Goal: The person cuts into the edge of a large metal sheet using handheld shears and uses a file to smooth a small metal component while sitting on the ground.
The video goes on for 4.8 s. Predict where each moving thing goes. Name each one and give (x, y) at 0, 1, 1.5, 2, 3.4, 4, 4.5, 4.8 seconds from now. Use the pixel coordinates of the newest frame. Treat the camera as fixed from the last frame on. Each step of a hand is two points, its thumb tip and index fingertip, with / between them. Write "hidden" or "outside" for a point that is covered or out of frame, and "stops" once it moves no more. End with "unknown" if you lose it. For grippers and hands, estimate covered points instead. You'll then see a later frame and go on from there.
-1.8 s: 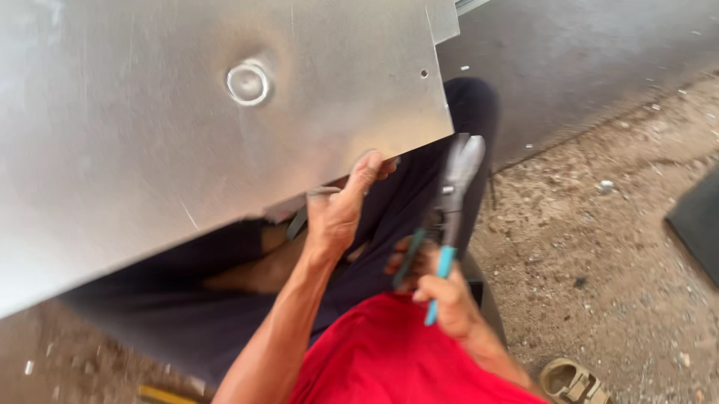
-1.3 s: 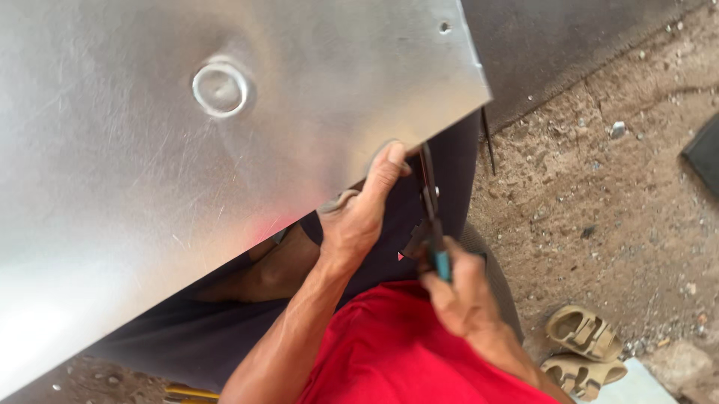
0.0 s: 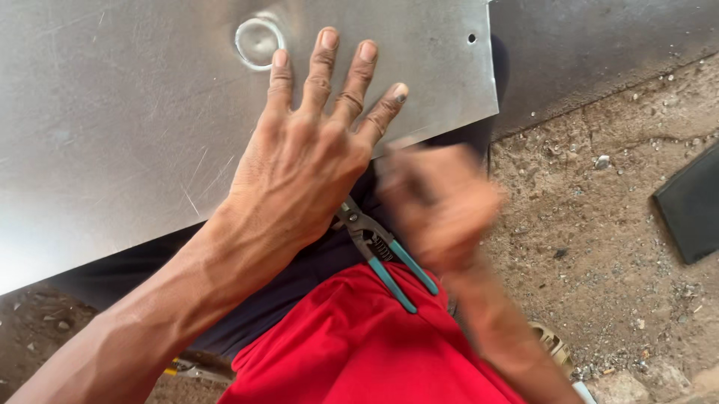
large metal sheet: (202, 107) (202, 107) (202, 107) (202, 107) (273, 107) (182, 192) (162, 206) (158, 201)
teal-handled metal shears: (376, 245) (376, 245) (384, 262) (417, 238) (465, 207) (352, 259) (332, 261) (319, 271)
small dark notched metal plate: (411, 182) (426, 183) (433, 184) stops
left hand: (348, 147)/(404, 87) (348, 152)/(397, 87) (372, 232)/(373, 211) (372, 185)/(372, 173) (463, 132)/(457, 140) (231, 312)/(205, 279) (226, 319)/(195, 281) (236, 326)/(205, 268)
right hand: (457, 144)/(472, 134) (429, 161)/(437, 167) (381, 270)/(412, 247) (439, 300)/(443, 291) (446, 263)/(434, 254) (405, 301)/(367, 262) (381, 288)/(364, 274) (373, 299)/(354, 285)

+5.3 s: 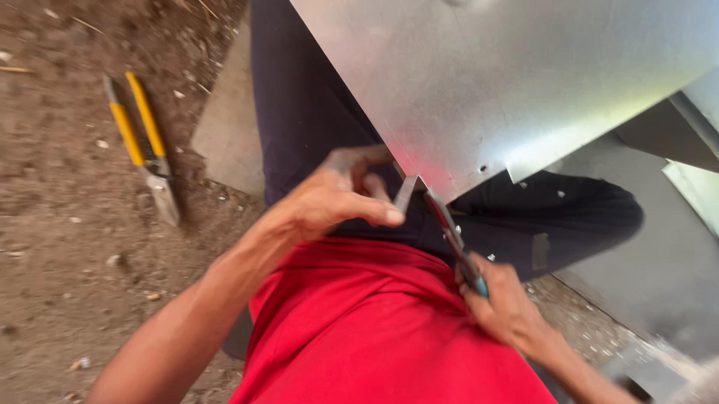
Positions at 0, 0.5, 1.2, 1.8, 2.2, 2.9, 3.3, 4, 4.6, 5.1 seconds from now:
large metal sheet: (494, 73) (492, 57) (651, 129) (512, 82) (595, 98) (630, 88) (660, 98) (587, 113) (564, 99) (564, 99)
teal-handled metal shears: (455, 241) (516, 260) (536, 263) (478, 284) (520, 259) (541, 257) (547, 235) (479, 288) (500, 294) (500, 294)
narrow metal offcut strip: (404, 196) (441, 201) (564, 233) hidden hidden hidden hidden hidden hidden hidden
left hand: (400, 210)/(414, 157) (452, 172)/(451, 160) (592, 218)/(588, 208) (450, 122)/(434, 125) (521, 174)/(513, 174) (557, 182)/(549, 174) (589, 198)/(581, 187) (559, 198)/(600, 193) (538, 197)/(565, 175) (558, 211)/(569, 199)
right hand: (473, 289)/(470, 282) (496, 307)/(482, 293) (509, 303)/(499, 281) (458, 323)/(446, 317) (517, 321)/(497, 280) (524, 309)/(506, 278) (497, 264)/(494, 261) (464, 328)/(460, 314) (466, 326)/(460, 312) (461, 321)/(457, 308)

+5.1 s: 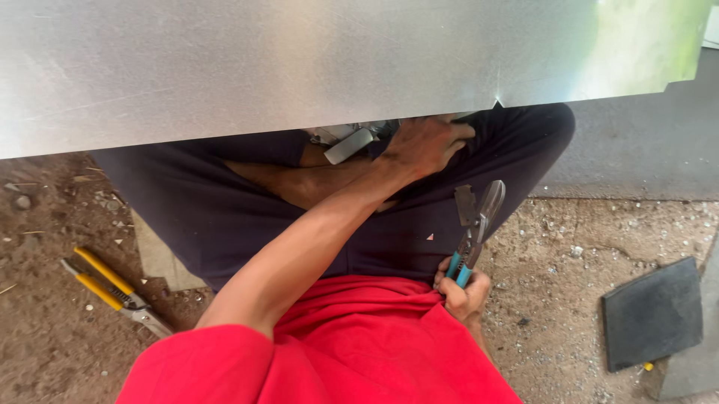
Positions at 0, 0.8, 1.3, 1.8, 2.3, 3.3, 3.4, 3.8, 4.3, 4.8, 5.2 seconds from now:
large metal sheet: (326, 62) (326, 62) (214, 60) (122, 95) (99, 130) (137, 129) (143, 121) (166, 127) (190, 125) (201, 110) (168, 105)
teal-handled metal shears: (475, 236) (482, 230) (476, 217) (419, 206) (215, 226) (224, 200) (244, 197) (373, 193) (398, 174) (453, 244) (443, 271)
left hand: (467, 136)/(473, 119) (436, 226)/(440, 210) outside (201, 124)/(213, 116) (126, 186)/(144, 177) (117, 182)/(130, 168) (139, 183)/(149, 169) (340, 138)/(345, 130) (382, 134)/(380, 120) (416, 108)/(415, 125) (406, 163)/(383, 133)
right hand: (448, 280)/(442, 268) (449, 271)/(443, 261) (449, 260)/(450, 253) (430, 247)/(421, 236) (339, 255)/(307, 232) (344, 221)/(341, 216) (355, 215)/(355, 212) (373, 261)/(355, 236) (382, 226)/(379, 232) (468, 284)/(469, 273) (439, 239)/(455, 229)

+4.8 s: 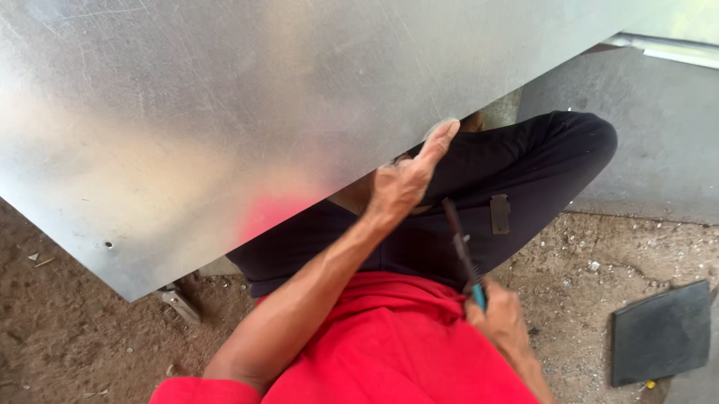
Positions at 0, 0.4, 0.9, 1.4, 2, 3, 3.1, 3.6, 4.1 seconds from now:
large metal sheet: (247, 107) (216, 98) (282, 50) (261, 125) (294, 94) (293, 89) (300, 73) (309, 76) (338, 50)
teal-handled metal shears: (465, 256) (461, 279) (403, 297) stops
small dark notched metal plate: (500, 214) (500, 214) hidden hidden (457, 223) hidden hidden (495, 150) (481, 260)
left hand: (445, 125)/(441, 140) (430, 175)/(410, 144) (101, 162)/outside (71, 326)/(72, 307) (257, 208)/(250, 228) (376, 205)/(379, 193) (378, 202)/(379, 188) (379, 204)/(384, 196) (441, 254)/(421, 247)
right hand: (473, 296)/(474, 286) (454, 249)/(468, 242) (474, 115)/(461, 97) (431, 185)/(435, 198) (443, 223)/(472, 215) (474, 208)/(465, 205) (438, 259)/(429, 256) (490, 154)/(495, 146) (474, 255)/(488, 247)

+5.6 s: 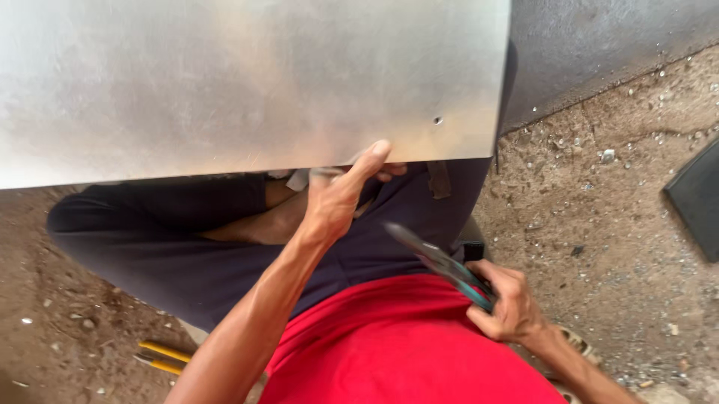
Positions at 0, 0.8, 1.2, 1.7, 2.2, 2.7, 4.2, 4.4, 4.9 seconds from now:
large metal sheet: (247, 84) (310, 76) (292, 92) (266, 107) (153, 122) (143, 125) (108, 124) stops
teal-handled metal shears: (444, 265) (458, 175) (458, 188) (443, 249) (287, 229) (290, 226) (295, 233) (375, 234) (397, 227)
wide rectangular metal offcut: hidden (510, 102) (494, 114) (286, 220) (173, 222) (178, 224) (181, 257) (148, 242) (179, 229)
left hand: (383, 149)/(390, 149) (432, 115)/(440, 117) (428, 125)/(435, 128) (206, 193)/(226, 196) (183, 237)/(199, 229) (182, 241)/(202, 230) (184, 267)/(205, 268) (168, 256)/(168, 254) (190, 243)/(197, 235)
right hand: (468, 295)/(463, 275) (449, 243)/(431, 226) (443, 255)/(429, 241) (468, 273)/(468, 272) (363, 262)/(330, 225) (370, 244)/(360, 233) (380, 258)/(379, 252) (427, 262)/(427, 257) (438, 263)/(439, 253)

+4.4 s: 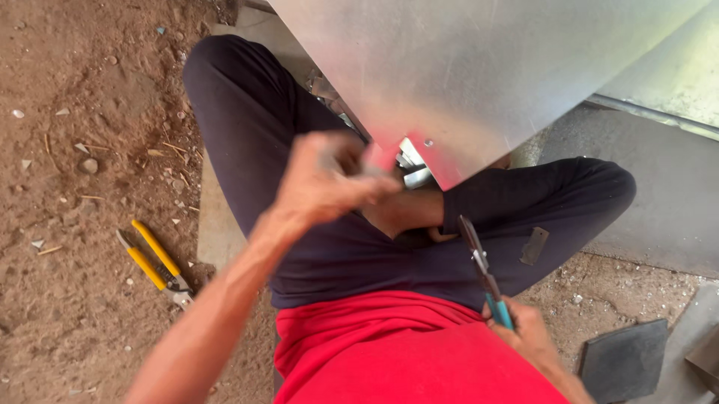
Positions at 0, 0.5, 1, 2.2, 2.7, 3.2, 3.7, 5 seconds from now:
large metal sheet: (466, 67) (466, 67) (466, 67) (376, 32) (398, 53) (551, 96) (570, 113) (418, 49)
teal-handled metal shears: (483, 273) (476, 276) (492, 272) (460, 149) (468, 178) (550, 243) (552, 240) (492, 243)
wide rectangular metal offcut: (380, 159) (395, 166) (413, 146) hidden hidden hidden hidden hidden
left hand: (397, 184)/(375, 179) (405, 184)/(394, 180) (443, 180)/(420, 146) (322, 141)/(327, 116) (357, 109)/(355, 99) (599, 178)/(591, 183) (596, 198)/(590, 192) (421, 144)/(408, 127)
right hand: (489, 319)/(487, 315) (478, 324)/(480, 317) (490, 322)/(492, 317) (495, 190)/(478, 174) (522, 221)/(488, 216) (522, 291)/(513, 239) (526, 276)/(521, 258) (490, 289)/(484, 281)

